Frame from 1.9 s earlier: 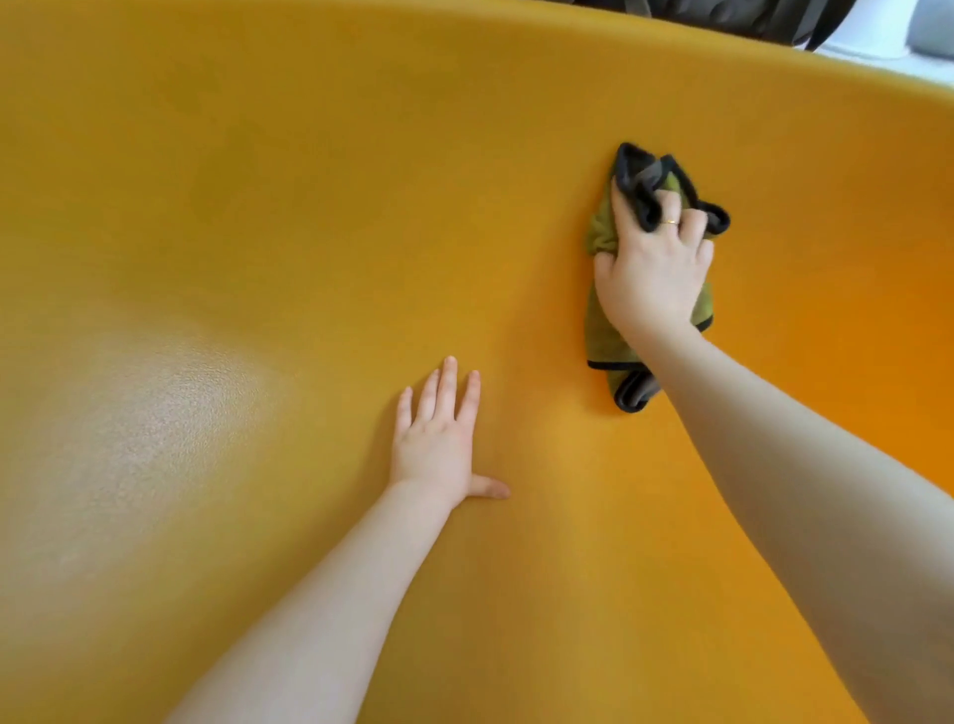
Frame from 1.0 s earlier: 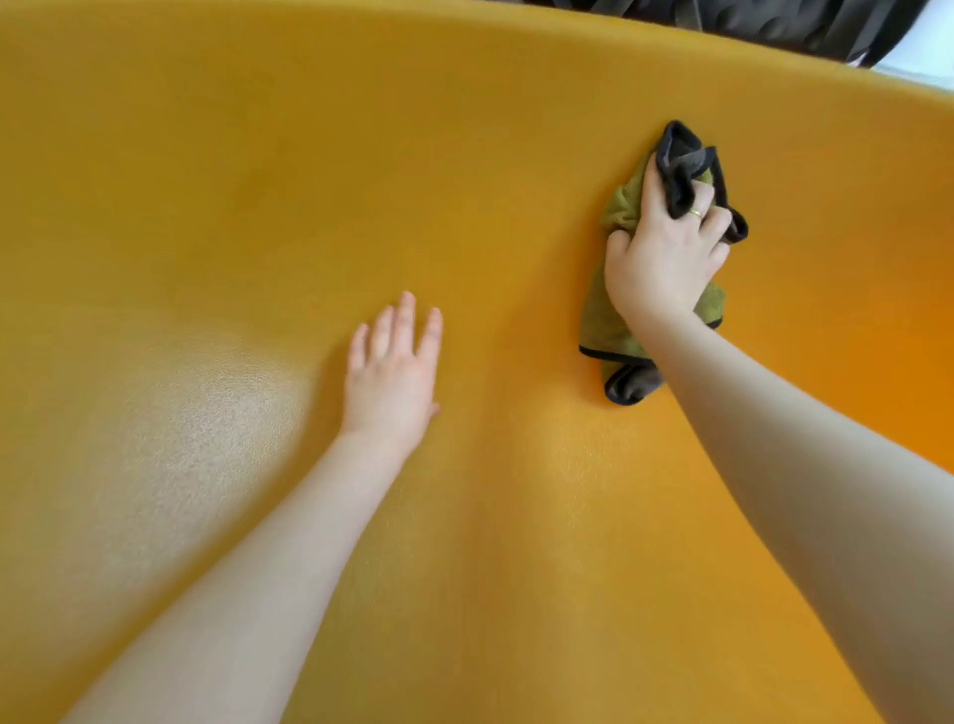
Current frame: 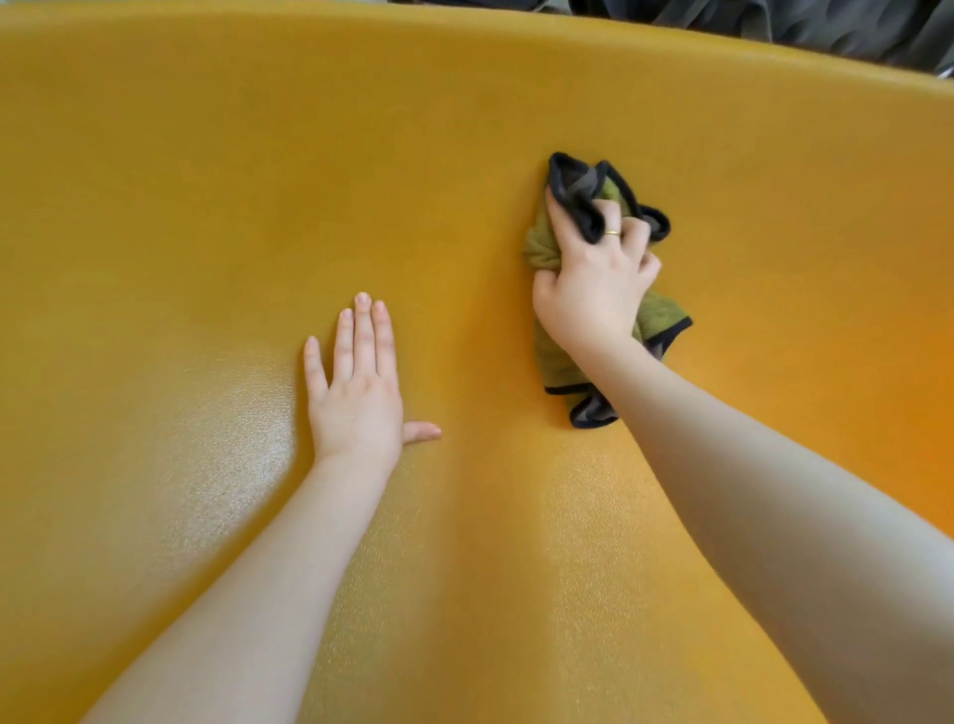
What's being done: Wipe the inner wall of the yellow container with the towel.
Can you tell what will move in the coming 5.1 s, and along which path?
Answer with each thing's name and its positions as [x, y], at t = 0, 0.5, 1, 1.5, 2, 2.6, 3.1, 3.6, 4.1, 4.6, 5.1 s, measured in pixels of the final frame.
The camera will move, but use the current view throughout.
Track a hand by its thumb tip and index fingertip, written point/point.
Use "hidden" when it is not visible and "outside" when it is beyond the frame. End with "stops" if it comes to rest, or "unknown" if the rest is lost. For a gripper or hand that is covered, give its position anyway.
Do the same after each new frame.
olive and gray towel with black trim: [599, 291] [501, 480] [579, 465] [527, 623] [483, 454] [433, 438] [415, 487] [435, 476] [423, 443] [414, 427] [659, 522]
left hand: [450, 422]/[369, 296] [377, 473]/[369, 354] [370, 681]/[339, 507] [376, 682]/[336, 510] [231, 545]/[264, 465] [159, 576]/[162, 471] [166, 579]/[166, 473] [196, 585]/[160, 477] [204, 585]/[157, 479] [208, 580]/[164, 477] [229, 586]/[195, 487]
right hand: [559, 269]/[549, 191] [413, 511]/[367, 489] [527, 445]/[497, 387] [443, 654]/[385, 590] [422, 409]/[439, 345] [383, 412]/[366, 344] [353, 460]/[318, 402] [369, 444]/[324, 393] [354, 411]/[308, 366] [345, 398]/[298, 348] [602, 505]/[571, 449]

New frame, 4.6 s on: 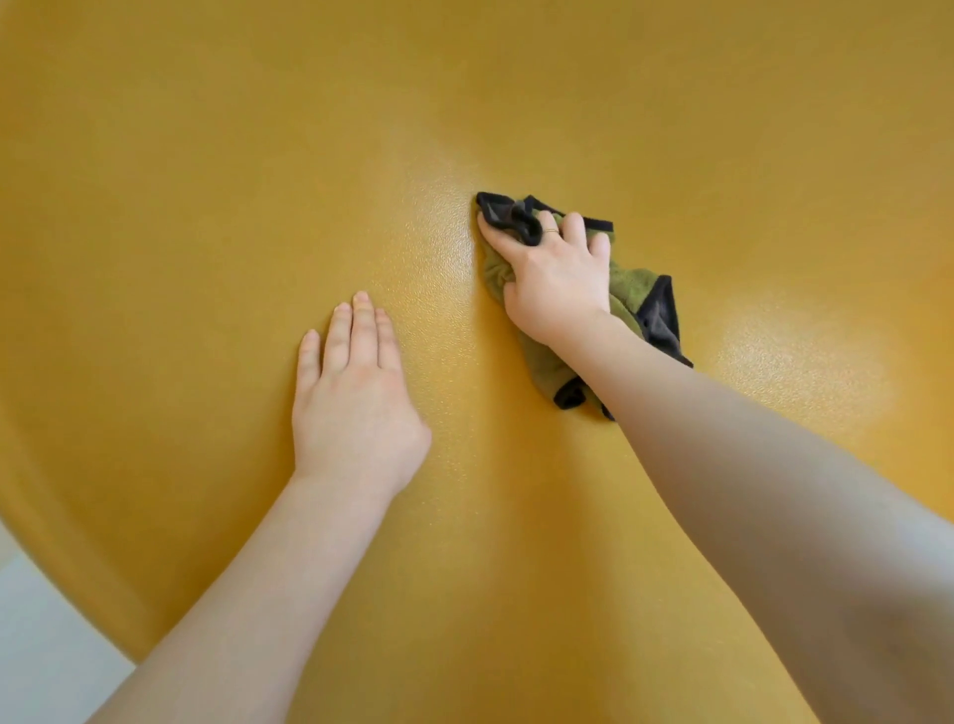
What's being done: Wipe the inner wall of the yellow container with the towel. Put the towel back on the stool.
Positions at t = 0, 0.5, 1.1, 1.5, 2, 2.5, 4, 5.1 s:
olive and gray towel with black trim: [577, 305] [837, 448] outside outside hidden hidden hidden hidden
left hand: [399, 379]/[379, 281] [416, 387]/[398, 299] [774, 537]/[788, 443] outside unknown
right hand: [518, 263]/[483, 208] [770, 418]/[739, 359] outside outside unknown

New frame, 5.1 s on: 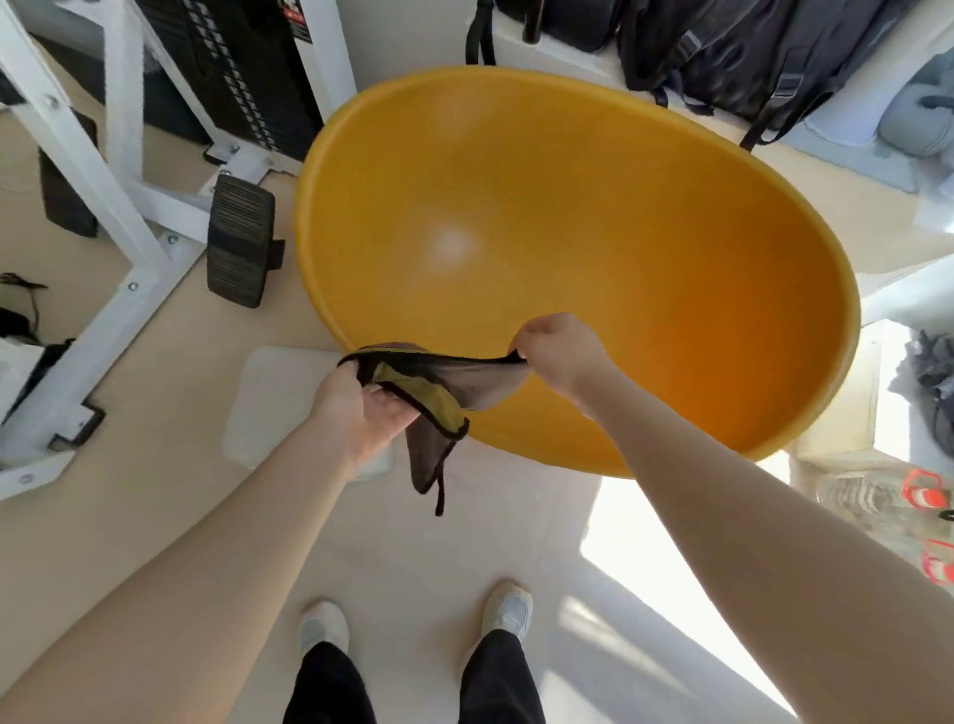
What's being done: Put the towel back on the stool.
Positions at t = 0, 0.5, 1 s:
olive and gray towel with black trim: [432, 396] [279, 388] [282, 430]
left hand: [372, 360]/[408, 356] [236, 378]/[243, 353] [244, 459]/[249, 446]
right hand: [530, 349]/[521, 364] [324, 375]/[318, 357] [332, 443]/[316, 438]

